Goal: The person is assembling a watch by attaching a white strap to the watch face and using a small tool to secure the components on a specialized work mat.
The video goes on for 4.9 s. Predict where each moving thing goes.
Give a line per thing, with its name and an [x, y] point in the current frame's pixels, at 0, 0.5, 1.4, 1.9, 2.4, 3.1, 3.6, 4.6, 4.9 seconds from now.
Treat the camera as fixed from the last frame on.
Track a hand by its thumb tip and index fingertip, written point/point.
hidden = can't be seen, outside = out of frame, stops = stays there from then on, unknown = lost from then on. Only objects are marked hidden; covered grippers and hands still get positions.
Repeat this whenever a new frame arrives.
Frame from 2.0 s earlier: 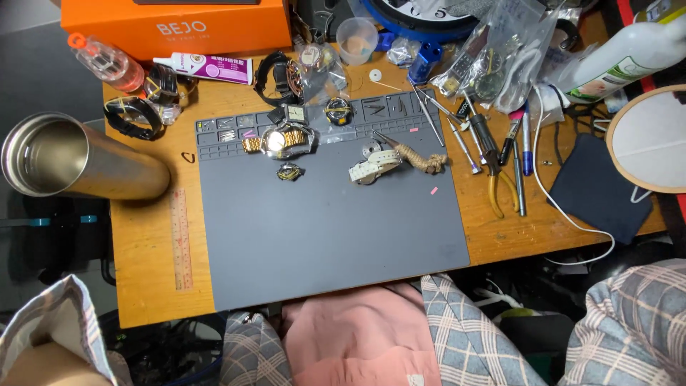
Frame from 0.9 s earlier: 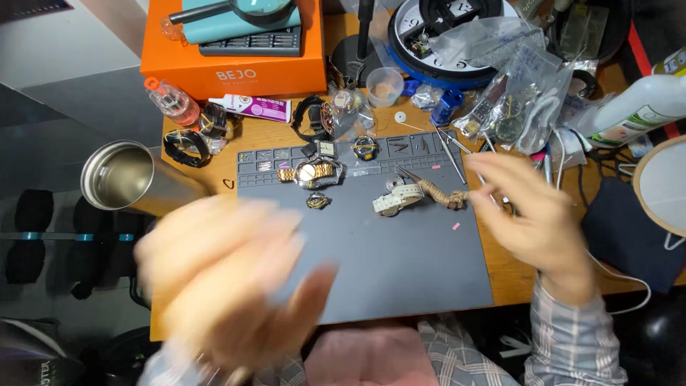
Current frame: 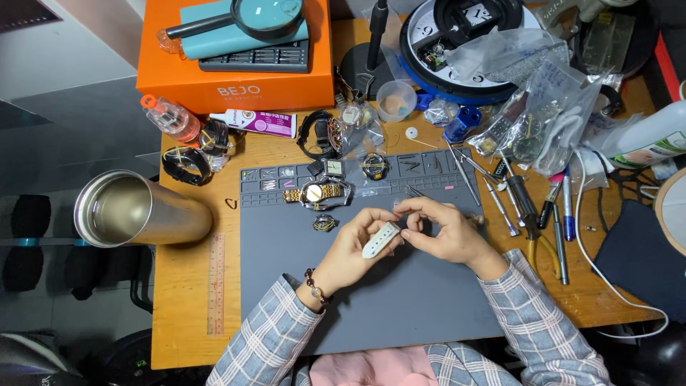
white-strap wristwatch: [385, 238] [394, 221] [380, 232] [411, 217] [411, 245] [389, 247] [383, 249] [385, 247] [379, 246]
slim dark metal prying tool: [560, 244] [560, 244] [560, 244] [560, 244] [560, 244] [560, 244] [560, 244] [560, 244] [573, 249]
left hand: [399, 242]/[397, 217] [394, 242]/[389, 218] [375, 224]/[368, 208] [382, 231]/[385, 218] [398, 256]/[399, 212] [383, 264]/[382, 220] stops
right hand: [404, 232]/[397, 209] [405, 214]/[402, 230] [391, 237]/[387, 218] [461, 185]/[442, 184] [418, 200]/[404, 193] [396, 219]/[392, 197] [574, 237]/[577, 225] [560, 239]/[570, 231] [575, 244]/[583, 229]

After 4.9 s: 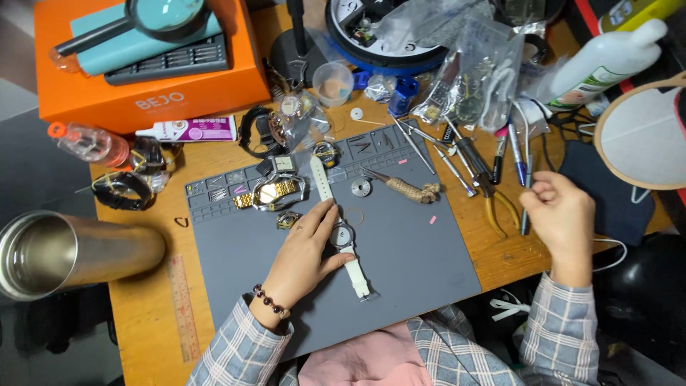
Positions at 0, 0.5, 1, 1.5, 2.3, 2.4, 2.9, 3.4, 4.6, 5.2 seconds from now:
slim dark metal prying tool: [527, 199] [405, 247] [379, 243] [354, 238] [352, 235] [353, 233] [359, 242] [344, 239] [353, 247] [351, 250]
left hand: [353, 256]/[337, 207] [354, 252]/[336, 202] [348, 251]/[338, 210] [339, 252]/[337, 215] stops
right hand: [530, 194]/[535, 178] [412, 238]/[392, 235] [394, 243]/[379, 229] [387, 247]/[367, 240] [387, 246]/[366, 240] [387, 244]/[366, 239] [388, 255]/[367, 244] [385, 250]/[361, 242] [382, 257]/[361, 244] [384, 259]/[362, 246]

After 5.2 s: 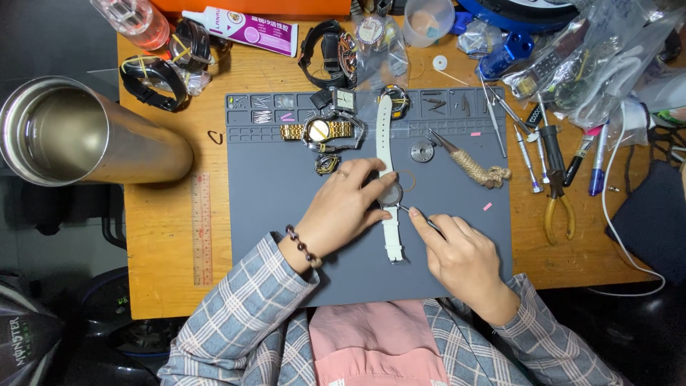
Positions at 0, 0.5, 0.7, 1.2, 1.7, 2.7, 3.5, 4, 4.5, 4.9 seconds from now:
slim dark metal prying tool: [431, 223] [433, 221] [433, 211] [445, 209] [441, 211] [434, 210] [435, 209] [441, 214] [432, 213] [430, 215]
small metal disc with center hole: [421, 151] [421, 151] [434, 157] [440, 166] stops
left hand: [388, 215]/[392, 177] [391, 212]/[398, 190] [386, 205]/[400, 191] [388, 209]/[395, 188] stops
right hand: [434, 235]/[414, 215] [436, 232]/[416, 214] [443, 223]/[426, 210] [446, 220]/[427, 206] [443, 224]/[423, 208] [444, 222]/[423, 207] [443, 222]/[424, 209] stops

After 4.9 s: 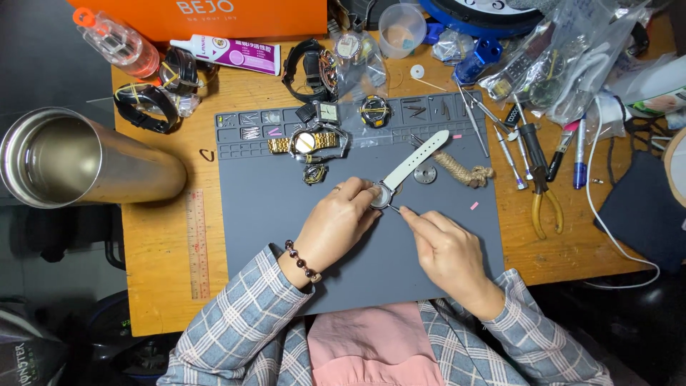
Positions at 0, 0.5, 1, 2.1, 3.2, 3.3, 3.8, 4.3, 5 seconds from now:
white-strap wristwatch: [379, 195] [377, 194] [377, 194] [381, 194] [380, 192] [379, 192] [376, 204] [384, 211] [387, 206]
slim dark metal prying tool: [412, 217] [418, 217] [412, 218] [427, 193] [416, 186] [422, 179] [425, 202] [464, 177] [482, 185]
round silver watch case back: [379, 195] [377, 194] [377, 194] [381, 194] [380, 192] [379, 192] [376, 204] [384, 211] [387, 206]
left hand: [374, 214]/[376, 196] [373, 213]/[376, 192] [373, 213]/[374, 190] [376, 209]/[380, 194] [375, 211]/[373, 197] [374, 212]/[372, 197] [381, 221]/[373, 187] [378, 232]/[382, 189] [389, 244]/[387, 170]
right hand: [420, 225]/[402, 214] [422, 227]/[404, 213] [419, 227]/[400, 213] [434, 205]/[414, 195] [425, 185]/[409, 181] [425, 181]/[411, 174] [426, 204]/[417, 193] [457, 169]/[450, 160] [454, 173]/[455, 167]

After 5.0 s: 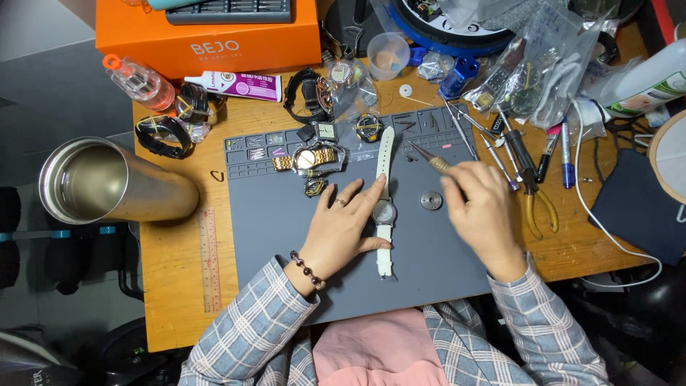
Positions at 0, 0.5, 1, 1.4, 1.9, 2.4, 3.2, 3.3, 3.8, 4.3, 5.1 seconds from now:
white-strap wristwatch: [384, 212] [377, 198] [377, 198] [377, 199] [378, 197] [378, 199] [383, 196] [382, 198] [377, 195] stops
twine-wrapped pointed tool: [447, 169] [447, 169] [447, 169] [447, 169] [447, 169] [447, 169] [447, 169] [447, 169] [447, 169] [447, 170] [459, 206]
round silver watch case back: [384, 212] [378, 198] [378, 198] [378, 199] [379, 197] [421, 172] [373, 174] [394, 159] [449, 149] stops
left hand: [388, 248]/[381, 178] [383, 231]/[359, 162] [387, 233]/[359, 161] [387, 234]/[364, 165] [389, 233]/[371, 180] [391, 232]/[371, 178] [393, 230]/[376, 179] [391, 232]/[373, 179] [387, 230]/[370, 176] [388, 228]/[372, 176] [387, 228]/[366, 175]
right hand: [445, 177]/[445, 172] [366, 206]/[389, 191] [371, 210]/[389, 190] [369, 210]/[390, 191] [376, 209]/[390, 178] [428, 175]/[431, 165] [384, 183]/[382, 179] [399, 162]/[396, 160] [455, 158]/[452, 158] [443, 182]/[450, 153] [435, 191]/[434, 183]

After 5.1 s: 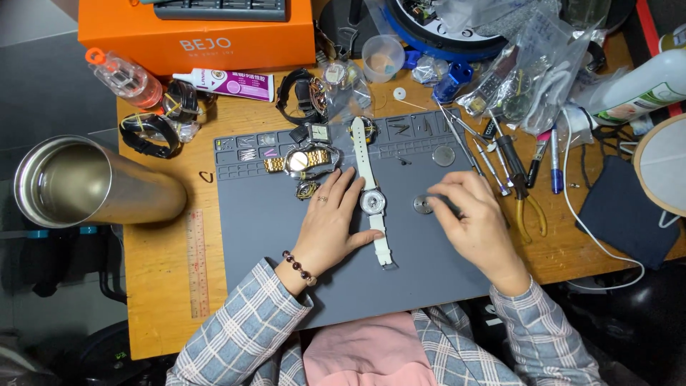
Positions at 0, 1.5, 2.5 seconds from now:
slim dark metal prying tool: [473, 162] [399, 161] [413, 165]
twine-wrapped pointed tool: [456, 214] [469, 232] [469, 232]
left hand: [382, 235]/[361, 181] [382, 235]/[364, 179] [376, 218]/[371, 186]
right hand: [431, 198]/[430, 191] [411, 186]/[399, 170] [418, 189]/[416, 191]

